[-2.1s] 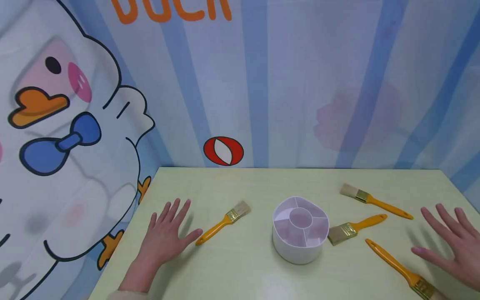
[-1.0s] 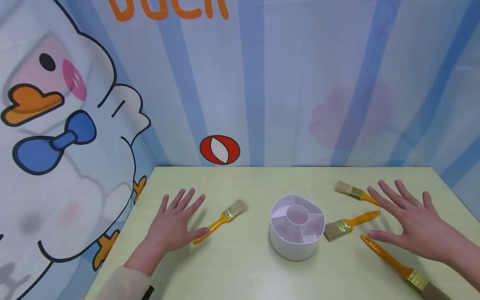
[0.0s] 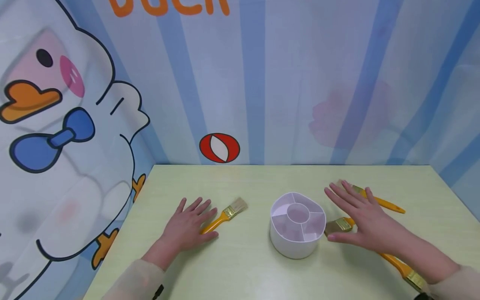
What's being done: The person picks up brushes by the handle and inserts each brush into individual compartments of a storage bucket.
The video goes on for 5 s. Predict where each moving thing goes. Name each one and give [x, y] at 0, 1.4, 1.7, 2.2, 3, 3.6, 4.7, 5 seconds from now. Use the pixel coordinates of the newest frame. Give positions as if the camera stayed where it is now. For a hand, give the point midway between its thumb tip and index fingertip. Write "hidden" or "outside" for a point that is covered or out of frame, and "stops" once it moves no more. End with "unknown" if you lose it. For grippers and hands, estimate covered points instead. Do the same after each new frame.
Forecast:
paintbrush with orange handle: [221, 218] [226, 218] [228, 220] [229, 221] [230, 221] [232, 216] [253, 186] [259, 178]
left hand: [218, 217] [225, 214] [226, 215] [228, 216] [231, 215] [231, 211] [250, 185] [256, 176]
right hand: [319, 208] [307, 210] stops

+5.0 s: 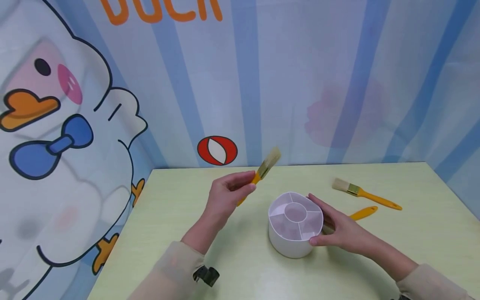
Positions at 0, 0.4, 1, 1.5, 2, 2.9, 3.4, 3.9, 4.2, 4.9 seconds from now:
paintbrush with orange handle: [257, 178] [267, 173] [278, 182] [282, 187] [283, 194] [276, 206] [275, 208] [278, 207] stops
left hand: [253, 176] [262, 171] [272, 178] [277, 183] [277, 190] [272, 199] [270, 200] [273, 200] stops

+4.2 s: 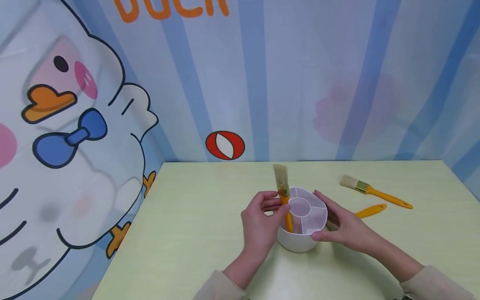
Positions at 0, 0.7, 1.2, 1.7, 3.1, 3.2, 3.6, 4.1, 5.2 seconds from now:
paintbrush with orange handle: [285, 201] [286, 202] [284, 204] [281, 215] [279, 210] stops
left hand: [281, 195] [281, 196] [277, 195] [268, 196] [269, 212] [270, 213] [272, 216] [274, 216] [277, 217]
right hand: [307, 207] [307, 206] [307, 206] [307, 207] [310, 209] [310, 210] [311, 211] [313, 213] [314, 216]

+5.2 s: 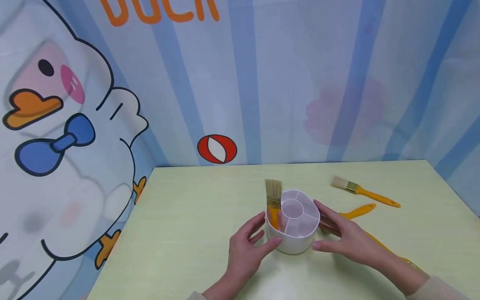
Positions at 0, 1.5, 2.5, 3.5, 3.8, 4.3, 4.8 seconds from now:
right hand: [306, 216] [332, 207] [345, 193] [351, 187] stops

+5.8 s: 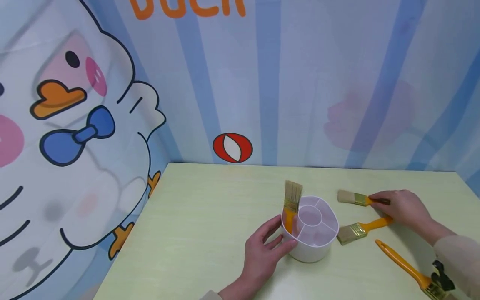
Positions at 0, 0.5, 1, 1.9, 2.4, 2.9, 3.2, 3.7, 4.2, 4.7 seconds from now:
paintbrush with orange handle: [371, 201] [364, 192] [353, 182] [332, 172] [320, 173] [313, 185] [314, 190] [310, 205] [304, 211] [301, 215]
right hand: [360, 198] [354, 190] [343, 180] [324, 170] [312, 171] [306, 182] [308, 188] [306, 199] [302, 208] [298, 211]

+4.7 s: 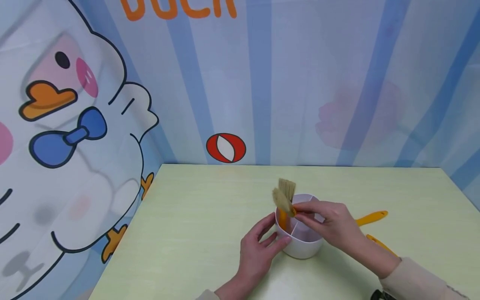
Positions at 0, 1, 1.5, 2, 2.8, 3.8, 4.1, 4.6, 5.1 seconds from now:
paintbrush with orange handle: [359, 222] [359, 222] [359, 222] [359, 222] [359, 222] [355, 222] [355, 222] [358, 214] [360, 199]
right hand: [291, 208] [307, 209] [334, 203] [346, 203] [348, 212] [344, 218] [344, 219] [351, 211] [350, 195]

